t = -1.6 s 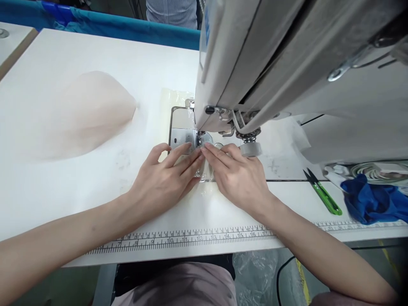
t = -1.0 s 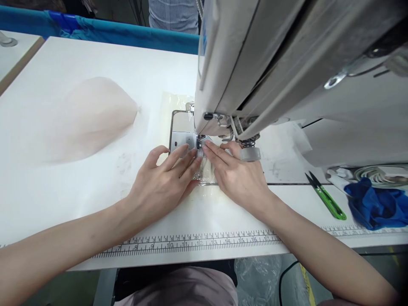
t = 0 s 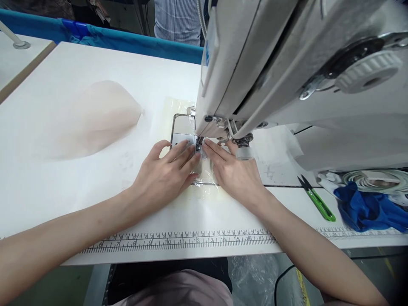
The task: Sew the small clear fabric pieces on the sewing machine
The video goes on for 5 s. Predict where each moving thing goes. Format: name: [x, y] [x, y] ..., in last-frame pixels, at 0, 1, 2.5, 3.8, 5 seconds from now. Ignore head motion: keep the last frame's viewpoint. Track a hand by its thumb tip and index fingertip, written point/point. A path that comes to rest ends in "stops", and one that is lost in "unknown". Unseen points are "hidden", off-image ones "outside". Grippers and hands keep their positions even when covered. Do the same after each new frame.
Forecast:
sheer fabric piece: [203, 166] [212, 162] [200, 159] [199, 161] [202, 155]
left hand: [198, 169]/[202, 156] [201, 156]/[199, 164] [198, 178]/[202, 157] [198, 175]/[198, 156] [198, 184]/[202, 164]
right hand: [218, 159]/[203, 146] [213, 160]/[209, 160] [212, 164]/[205, 164] [207, 167]/[202, 157] [217, 156]/[211, 153]

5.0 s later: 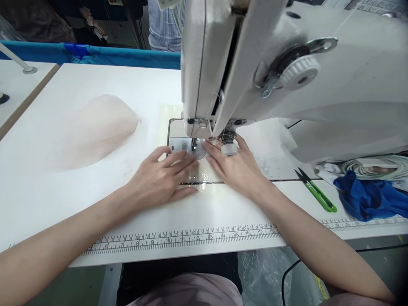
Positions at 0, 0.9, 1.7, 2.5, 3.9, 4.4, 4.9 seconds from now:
sheer fabric piece: [196, 155] [193, 157] [193, 155] [188, 153] [190, 152] [188, 151] [187, 149]
left hand: [193, 182]/[196, 163] [189, 168]/[193, 153] [198, 181]/[196, 157] [188, 172]/[193, 163] [186, 174]/[193, 163] [191, 178]/[194, 166] [190, 172]/[191, 159]
right hand: [211, 155]/[206, 152] [214, 167]/[197, 168] [212, 159]/[200, 152] [205, 159]/[195, 159] [210, 172]/[196, 165] [209, 168]/[196, 162] [210, 163]/[195, 156]

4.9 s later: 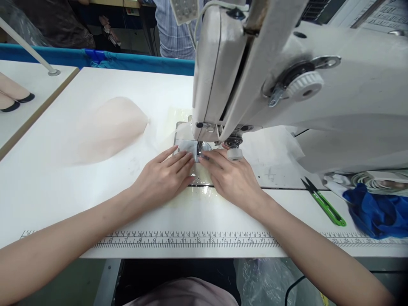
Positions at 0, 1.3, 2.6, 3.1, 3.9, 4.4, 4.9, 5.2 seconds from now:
sheer fabric piece: [193, 151] [142, 188] [111, 131] [108, 131] hidden hidden hidden hidden
sheer fabric piece: hidden hidden hidden hidden [260, 148] [272, 152] [288, 210] [290, 298]
left hand: [195, 175]/[196, 162] [143, 152]/[136, 172] [106, 98]/[108, 94] [78, 109]/[88, 102] [229, 216]/[221, 208] [268, 191]/[270, 180] [272, 182]/[274, 168] [256, 193]/[244, 198]
right hand: [214, 166]/[200, 159] [167, 159]/[157, 177] [139, 125]/[138, 115] [141, 129]/[139, 119] [269, 156]/[257, 154] [282, 143]/[275, 143] [291, 228]/[284, 226] [257, 256]/[301, 257]

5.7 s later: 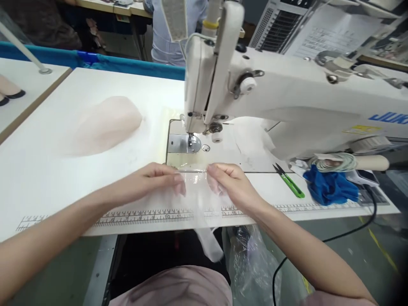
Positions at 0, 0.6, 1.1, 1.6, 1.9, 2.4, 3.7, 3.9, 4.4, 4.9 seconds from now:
sheer fabric piece: [200, 200] [187, 186] [188, 174] [187, 175] [187, 177] [182, 185] [191, 179] [193, 177] [193, 169] [193, 167]
left hand: [186, 178]/[184, 196] [189, 166]/[186, 169] [186, 156]/[187, 159] [189, 157]/[185, 161] [189, 159]/[183, 162] [186, 162]/[190, 161] [185, 164]/[189, 161] [188, 170]/[193, 162] [187, 165]/[196, 156] [185, 161]/[196, 154]
right hand: [205, 165]/[215, 189] [192, 168]/[193, 171] [193, 159]/[192, 157] [194, 161]/[190, 158] [194, 159]/[190, 161] [196, 171]/[195, 178] [192, 155]/[192, 158] [194, 154]/[194, 157] [212, 146]/[204, 142] [204, 156]/[195, 149]

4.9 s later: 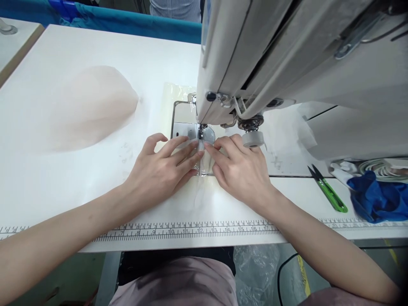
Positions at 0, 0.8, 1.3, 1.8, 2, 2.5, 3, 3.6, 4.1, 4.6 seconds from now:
sheer fabric piece: [203, 170] [204, 164] [204, 161] [205, 162] [205, 161] [199, 147] [200, 144] [203, 142] [201, 166] [203, 162]
left hand: [193, 163]/[207, 153] [194, 160]/[207, 148] [193, 160]/[204, 147] [178, 161]/[183, 175] [188, 154]/[193, 162] [196, 151]/[184, 161] [193, 144]/[197, 138] [201, 146]/[186, 152] [196, 169]/[192, 175] [190, 183]/[206, 173]
right hand: [219, 156]/[206, 144] [220, 153]/[207, 142] [222, 150]/[211, 139] [218, 165]/[216, 170] [219, 163]/[210, 160] [224, 146]/[214, 145] [233, 140]/[211, 139] [225, 136]/[216, 144] [221, 162]/[210, 164] [216, 171]/[209, 174]

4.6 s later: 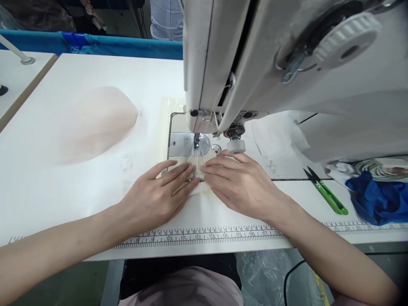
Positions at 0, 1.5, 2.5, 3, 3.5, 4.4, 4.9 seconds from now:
sheer fabric piece: [198, 168] [193, 154] [195, 156] [194, 154] [195, 151] stops
left hand: [187, 189]/[201, 179] [193, 157]/[198, 159] [188, 164]/[199, 156] [188, 168]/[198, 162] [188, 160]/[197, 156] [192, 169]/[192, 146] [183, 158]/[191, 150]
right hand: [210, 177]/[205, 180] [205, 152]/[201, 154] [206, 156]/[201, 158] [207, 160]/[200, 161] [210, 152]/[201, 153] [217, 152]/[204, 154] [213, 161]/[197, 165]

